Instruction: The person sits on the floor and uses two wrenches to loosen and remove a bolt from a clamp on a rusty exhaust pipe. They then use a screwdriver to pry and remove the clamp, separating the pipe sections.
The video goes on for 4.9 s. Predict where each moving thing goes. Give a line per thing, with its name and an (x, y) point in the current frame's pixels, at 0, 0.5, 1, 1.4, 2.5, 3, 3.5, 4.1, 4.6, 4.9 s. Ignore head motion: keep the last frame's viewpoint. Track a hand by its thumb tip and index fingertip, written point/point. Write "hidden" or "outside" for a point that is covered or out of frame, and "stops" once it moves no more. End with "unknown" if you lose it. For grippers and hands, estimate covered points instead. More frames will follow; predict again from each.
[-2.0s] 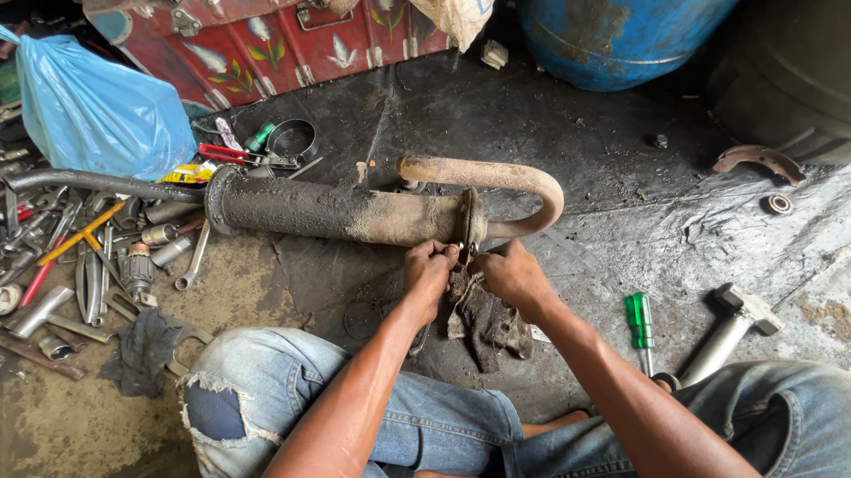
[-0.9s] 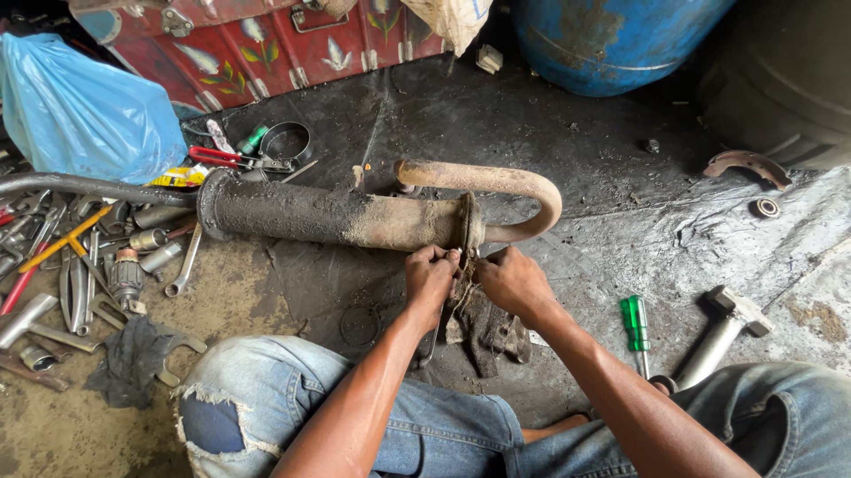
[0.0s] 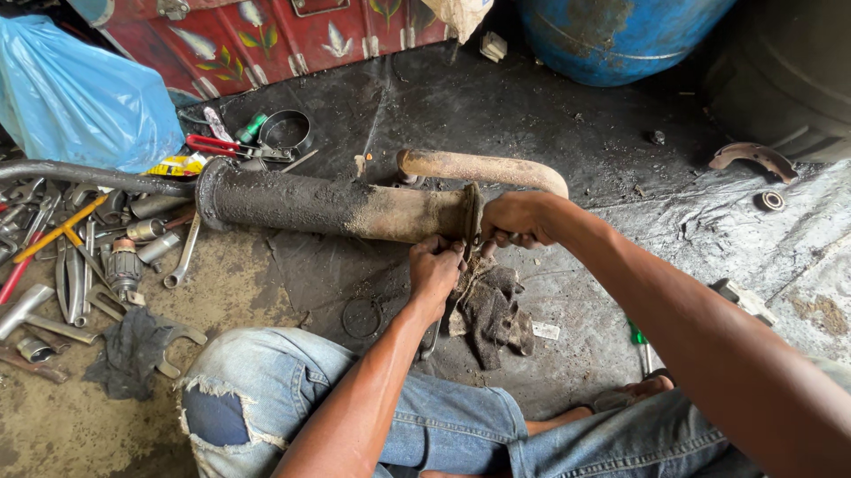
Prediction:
long silver ring wrench: (437, 319) (447, 324) (447, 323) (438, 320) (456, 318) (460, 318) (458, 310) (444, 291) (442, 312) (448, 312)
short silver wrench: (483, 246) (476, 258) (478, 257) (472, 252) (479, 259) (477, 257) (476, 259) (478, 262) (472, 245) (472, 246)
right hand: (486, 230)/(484, 248) (483, 274)/(485, 286) (479, 272)/(483, 280) (480, 246)/(482, 260) (482, 270)/(482, 277) (481, 277)/(482, 279) (474, 281)/(473, 286) (478, 274)/(476, 271) (486, 248)/(493, 254) (487, 248)/(490, 256)

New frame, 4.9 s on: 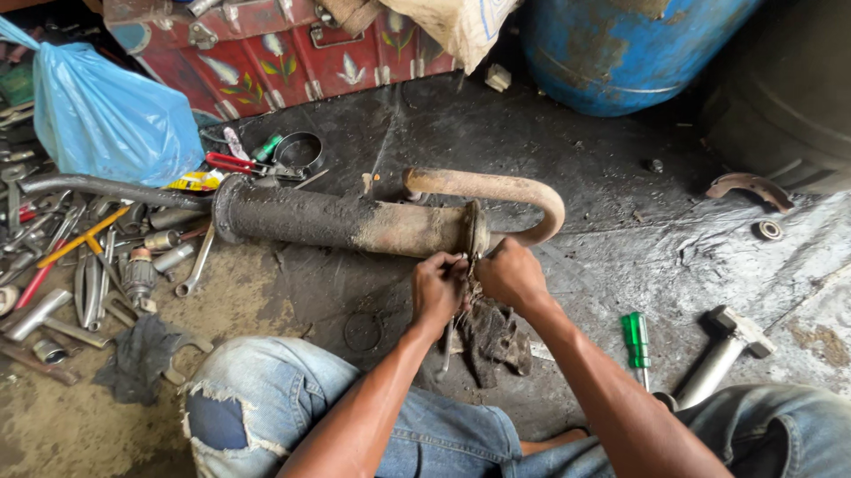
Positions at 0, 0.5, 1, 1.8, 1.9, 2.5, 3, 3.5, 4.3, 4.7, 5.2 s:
long silver ring wrench: (449, 329) (463, 312) (426, 328) (446, 330) (455, 329) (443, 296) (443, 301) (456, 331) (439, 327) (451, 329) (453, 338)
short silver wrench: (475, 264) (477, 272) (480, 273) (475, 266) (476, 267) (479, 273) (496, 248) (477, 275) (489, 250) (475, 267) (493, 272)
left hand: (460, 267)/(468, 264) (462, 255)/(464, 270) (450, 259)/(455, 261) (461, 265)/(465, 269) (462, 267)/(462, 268) (446, 245)/(448, 250) (465, 271)/(470, 265) (461, 261)/(463, 269) (457, 268)/(462, 258) (462, 248)/(467, 253) (470, 256)/(473, 263)
right hand: (490, 267)/(492, 274) (466, 290)/(471, 277) (482, 278)/(473, 284) (488, 259)/(492, 268) (494, 283)/(491, 278) (469, 288)/(480, 289) (498, 233)/(491, 250) (475, 283)/(481, 282) (489, 235)/(483, 254) (471, 277)/(474, 282) (490, 275)/(488, 278)

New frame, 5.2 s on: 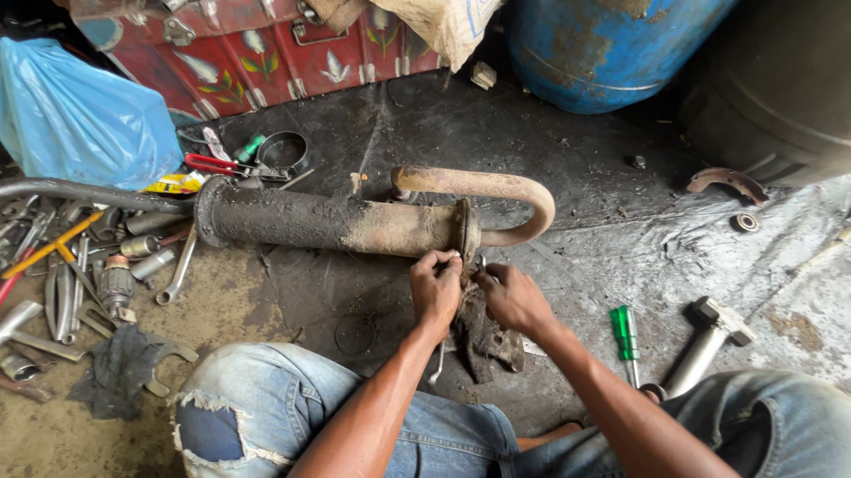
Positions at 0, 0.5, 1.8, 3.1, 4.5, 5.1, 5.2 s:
long silver ring wrench: (443, 339) (436, 338) (449, 335) (464, 309) (450, 328) (452, 324) (457, 318)
left hand: (458, 257)/(462, 263) (453, 270)/(458, 265) (454, 264)/(460, 269) (459, 262)/(466, 261) (447, 284)/(455, 266) (450, 268)/(460, 266) (452, 264)/(457, 265)

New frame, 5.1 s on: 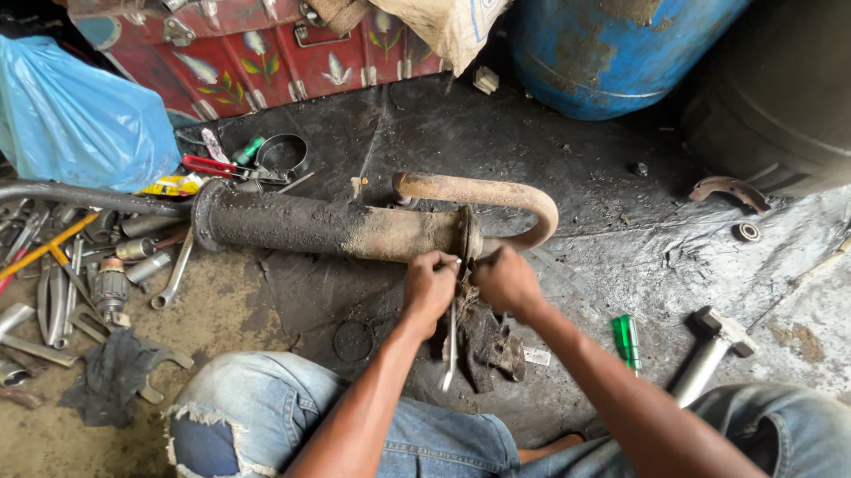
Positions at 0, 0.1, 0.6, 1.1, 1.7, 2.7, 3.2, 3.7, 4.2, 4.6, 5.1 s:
long silver ring wrench: (453, 328) (459, 322) (459, 292) (435, 323) (443, 329) (440, 332) (443, 334) (454, 324) (449, 319) (442, 287) (429, 333)
short silver wrench: (475, 268) (475, 270) (473, 274) (501, 289) (477, 294) (477, 286) (474, 281) (477, 297) (477, 291) (477, 285) (487, 277)
left hand: (452, 271)/(462, 269) (454, 267)/(459, 268) (453, 259)/(459, 266) (451, 274)/(456, 263) (451, 279)/(458, 259) (455, 279)/(462, 264) (454, 279)/(462, 266) (455, 270)/(463, 268) (454, 265)/(461, 263) (445, 256)/(447, 258) (450, 278)/(459, 260)
right hand: (484, 273)/(480, 280) (483, 283)/(480, 275) (464, 287)/(467, 270) (488, 285)/(482, 290) (477, 284)/(470, 277) (479, 279)/(475, 274) (475, 276)/(476, 269) (481, 278)/(473, 282) (481, 275)/(475, 284) (480, 266)/(474, 285) (480, 258)/(481, 258)

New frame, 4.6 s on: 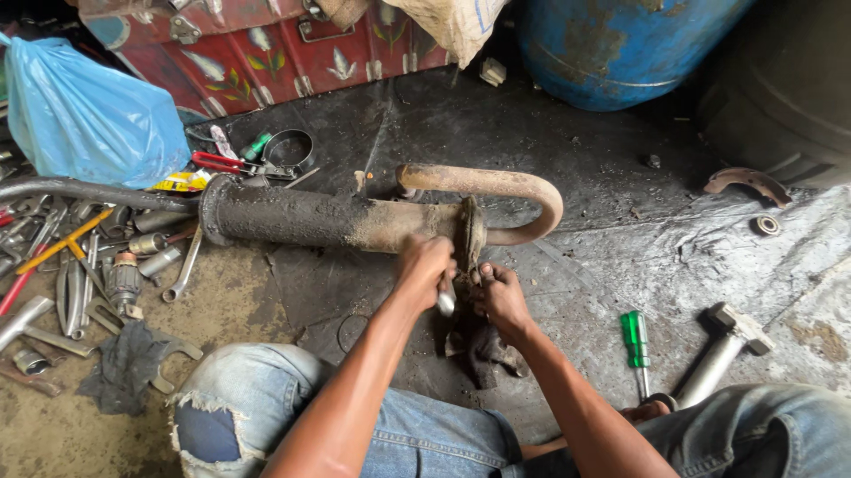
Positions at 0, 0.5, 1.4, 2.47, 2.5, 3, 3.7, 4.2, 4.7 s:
long silver ring wrench: (443, 283) (431, 329) (431, 307) (441, 299) (442, 304) (435, 326) (436, 315) (451, 315) (449, 317)
left hand: (446, 252)/(448, 254) (452, 274)/(461, 256) (435, 247)/(435, 242) (441, 249)/(444, 251) (442, 251)/(445, 252) (453, 260)/(460, 255) (446, 254)/(450, 255) (452, 265)/(456, 252) (452, 265)/(459, 258)
right hand: (482, 262)/(475, 282) (482, 255)/(482, 254) (483, 267)/(473, 279) (480, 268)/(472, 279) (482, 269)/(475, 277) (484, 260)/(477, 261) (483, 262)/(471, 274) (481, 262)/(481, 256) (481, 262)/(470, 272)

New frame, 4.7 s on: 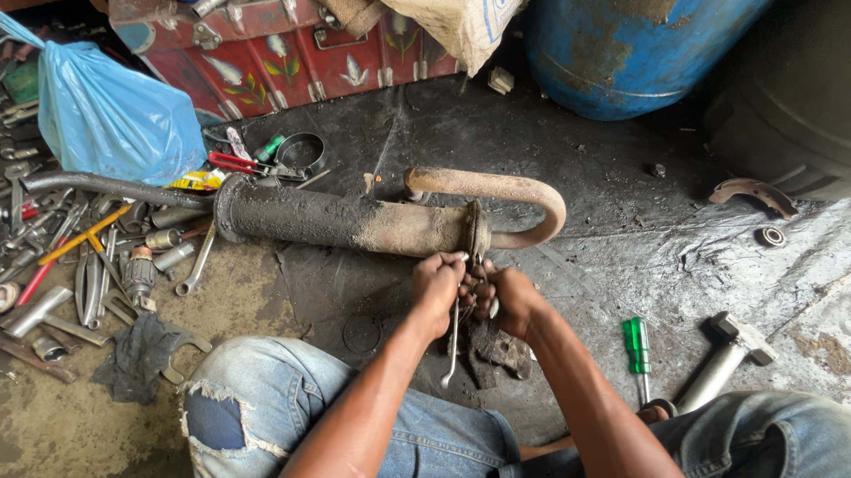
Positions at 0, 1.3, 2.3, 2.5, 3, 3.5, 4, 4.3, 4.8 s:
short silver wrench: (491, 295) (510, 255) (506, 254) (506, 253) (507, 253) (506, 252) (505, 251) (505, 251) (527, 248)
small dark bolt: hidden hidden hidden hidden hidden hidden (471, 267) (470, 266) (495, 263)
left hand: (459, 270)/(466, 264) (461, 249)/(459, 266) (462, 255)/(459, 266) stops
right hand: (488, 268)/(476, 278) (482, 257)/(480, 267) (482, 257)/(479, 268) (480, 258)/(480, 268) (482, 257)/(479, 267) (485, 256)/(477, 264) (484, 260)/(478, 266) (486, 258)/(481, 263) (512, 255)/(505, 263)

